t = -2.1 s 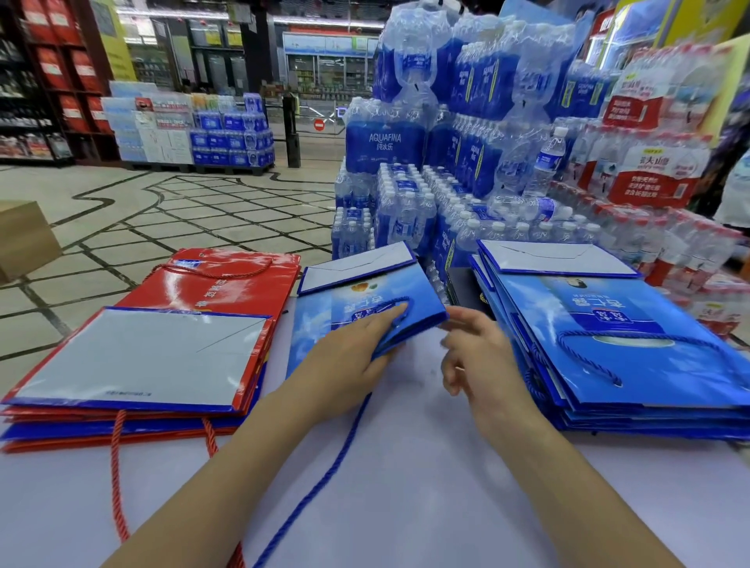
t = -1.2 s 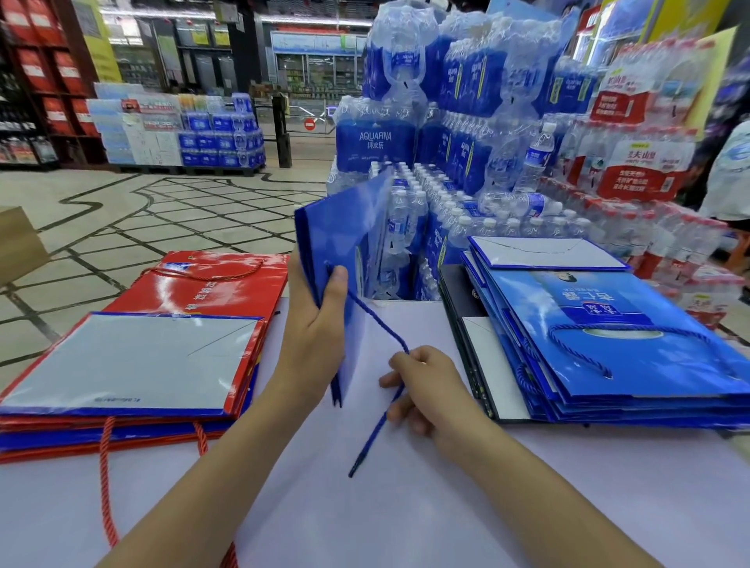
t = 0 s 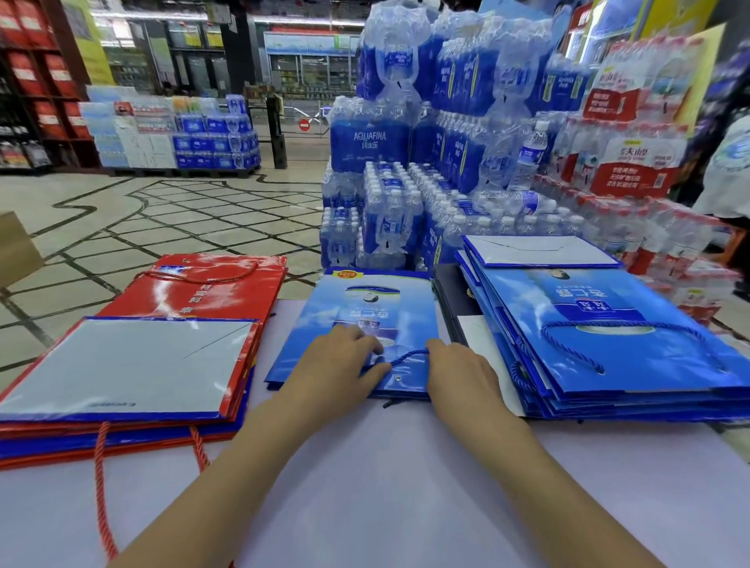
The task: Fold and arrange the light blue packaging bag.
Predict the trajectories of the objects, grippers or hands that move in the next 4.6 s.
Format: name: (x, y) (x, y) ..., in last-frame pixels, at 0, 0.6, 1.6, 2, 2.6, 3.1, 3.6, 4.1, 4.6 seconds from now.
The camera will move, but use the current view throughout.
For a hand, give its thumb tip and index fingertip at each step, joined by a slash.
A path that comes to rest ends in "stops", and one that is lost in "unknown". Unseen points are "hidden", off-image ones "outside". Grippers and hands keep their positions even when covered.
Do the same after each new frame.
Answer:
left hand: (390, 361)/(381, 350) (368, 352)/(368, 340) (367, 359)/(389, 331) (359, 350)/(354, 352) (362, 358)/(377, 338) (377, 363)/(368, 366) (393, 363)/(396, 360) (371, 349)/(374, 350) (380, 357)/(382, 359)
right hand: (449, 366)/(435, 349) (413, 356)/(420, 358) (409, 351)/(405, 337) (426, 365)/(409, 361) (406, 365)/(390, 364) (407, 369)/(403, 375) (402, 357)/(401, 369) (383, 402)/(391, 381) (425, 377)/(408, 371)

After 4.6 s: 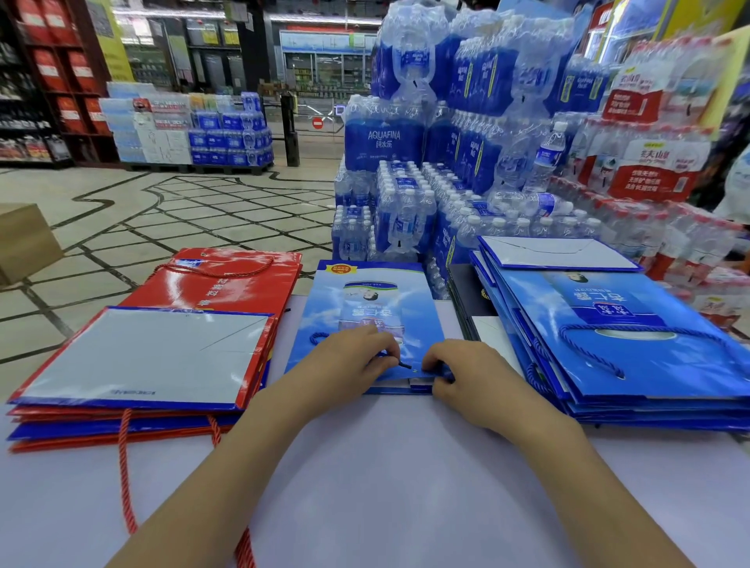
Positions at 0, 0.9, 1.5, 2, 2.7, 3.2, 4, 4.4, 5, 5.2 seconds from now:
light blue paper bag with rope handles: (368, 320) (358, 321) (356, 320) (357, 317) (360, 319) (358, 316) (355, 317) (358, 322) (372, 333) (372, 335)
left hand: (395, 354)/(396, 357) (384, 348)/(394, 346) (386, 357)/(407, 357) (409, 353)/(414, 338) (388, 342)/(407, 337) (389, 343)/(398, 344) (394, 344)/(385, 356) (388, 323)/(375, 331) (352, 306)/(358, 281) (382, 346)/(366, 324)
right hand: (439, 376)/(422, 369) (435, 363)/(450, 373) (433, 365)/(445, 375) (442, 343)/(444, 335) (421, 359)/(429, 370) (418, 355)/(425, 370) (417, 354)/(430, 363) (408, 371)/(402, 360) (422, 353)/(446, 378) (418, 351)/(441, 357)

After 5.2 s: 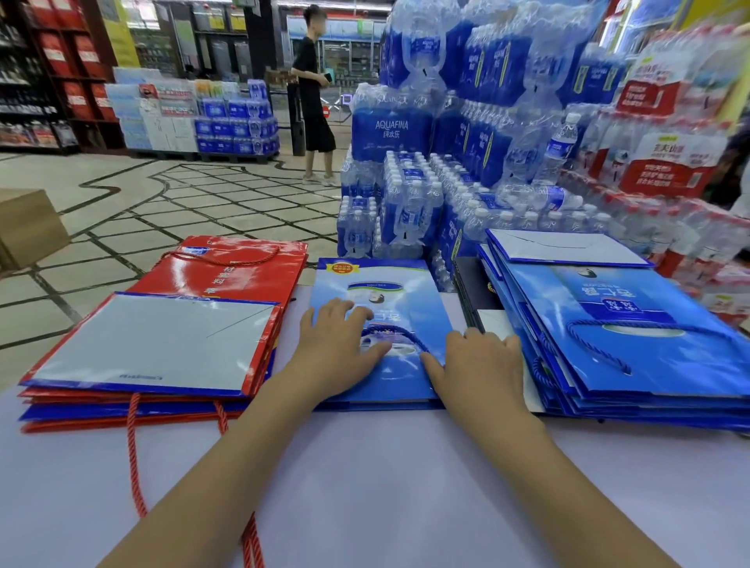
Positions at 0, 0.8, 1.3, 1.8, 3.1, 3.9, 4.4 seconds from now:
light blue paper bag with rope handles: (377, 326) (382, 314) (379, 300) (390, 271) outside (664, 285) (658, 298)
left hand: (387, 337)/(371, 315) (356, 320)/(337, 314) (366, 315)/(346, 312) (354, 320)/(348, 316) (405, 143)/(398, 158) (587, 301)/(549, 308) (570, 319)/(546, 326)
right hand: (424, 343)/(446, 349) (425, 345)/(431, 329) (431, 337)/(432, 301) (428, 317)/(433, 284) (538, 230)/(546, 226) (694, 319)/(713, 324) (688, 344)/(718, 362)

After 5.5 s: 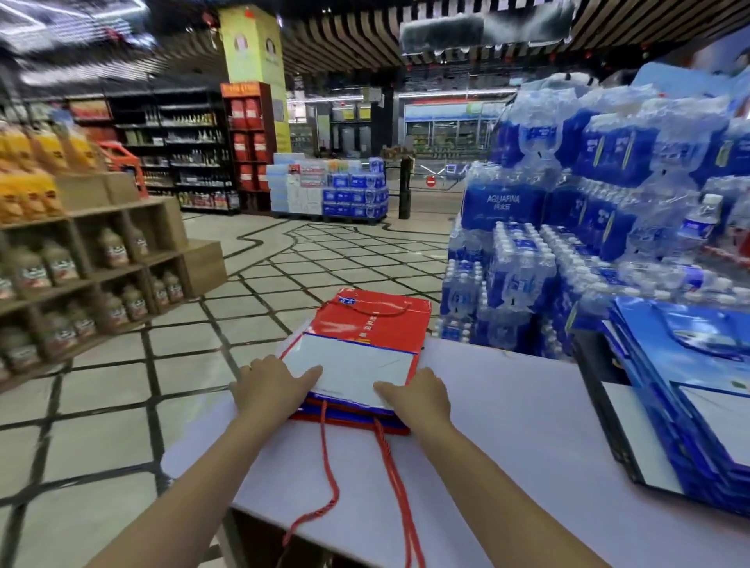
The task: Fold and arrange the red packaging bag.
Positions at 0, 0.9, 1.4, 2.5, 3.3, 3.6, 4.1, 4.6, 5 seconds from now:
red paper bag with rope handles: (357, 345) (437, 353) (447, 296) (485, 331) (538, 252) (503, 357) (497, 400) (490, 407) (493, 406)
left hand: (318, 364)/(273, 367) (401, 361)/(396, 366) (406, 326)/(394, 318) (448, 323)/(440, 310) (480, 282)/(475, 261) unknown
right hand: (378, 382)/(407, 381) (509, 392)/(500, 383) (519, 342)/(519, 307) (550, 354)/(553, 333) (625, 298)/(632, 271) (617, 347)/(606, 327) (577, 427)/(569, 405) (570, 435)/(551, 426) (582, 458)/(575, 466)

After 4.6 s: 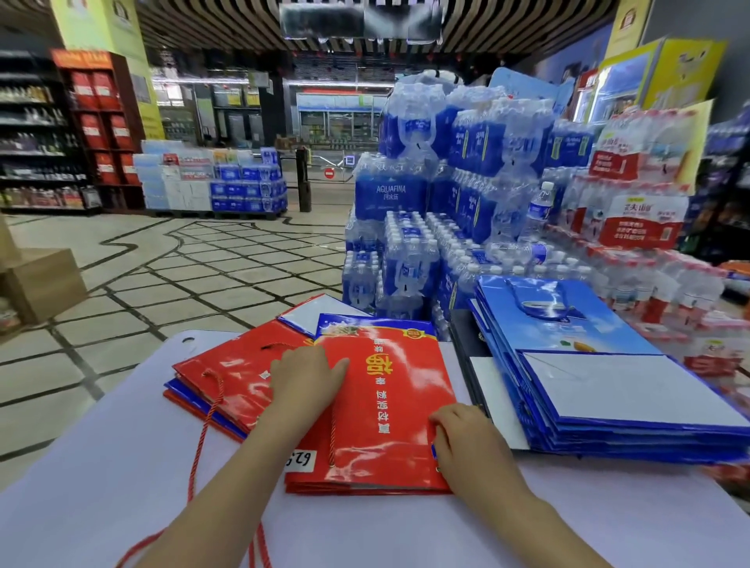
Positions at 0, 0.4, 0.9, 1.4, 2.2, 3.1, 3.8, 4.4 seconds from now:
left hand: (346, 355)/(322, 372) (378, 386)/(379, 384) (402, 454)/(405, 449) (373, 431)/(391, 423) (427, 442)/(438, 441) (414, 456)/(430, 456) (433, 468)/(454, 431) (434, 441)/(449, 424)
right hand: (440, 416)/(426, 409) (451, 436)/(446, 445) (452, 434)/(445, 438) (457, 484)/(453, 468) (455, 475)/(462, 474) (453, 477)/(458, 469) (466, 452)/(469, 448) (446, 447)/(445, 450)

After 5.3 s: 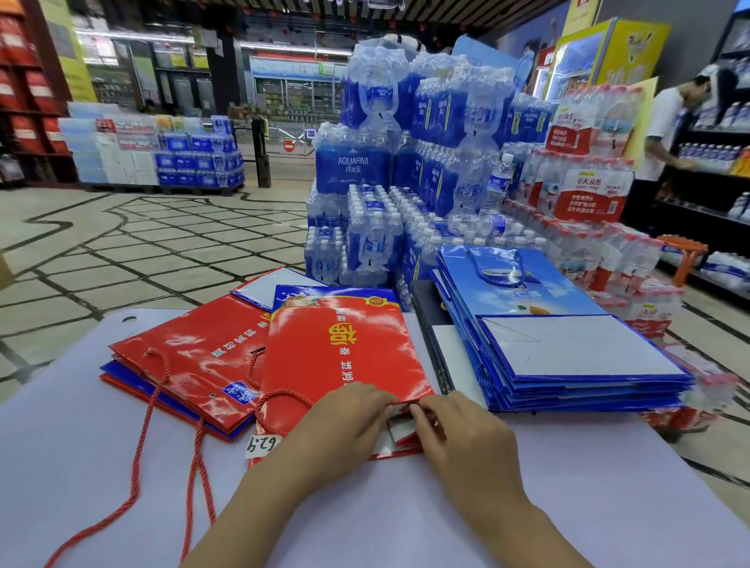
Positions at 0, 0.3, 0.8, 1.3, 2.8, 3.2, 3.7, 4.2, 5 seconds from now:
red paper bag with rope handles: (342, 363) (337, 361) (334, 360) (340, 370) (356, 250) (340, 281) (349, 371) (346, 373) (344, 380)
left hand: (394, 404)/(403, 403) (393, 395)/(388, 415) (383, 381)/(362, 405) (358, 339)/(338, 335) (340, 279)/(334, 255) (277, 283)/(278, 285) (292, 434)/(257, 454) (371, 416)/(372, 376) (303, 410)/(292, 406)
right hand: (417, 407)/(421, 407) (423, 409)/(422, 402) (415, 427)/(412, 416) (400, 428)/(416, 438) (370, 402)/(367, 405) (351, 378)/(380, 355) (421, 395)/(419, 397) (393, 403)/(393, 404) (395, 419)/(403, 419)

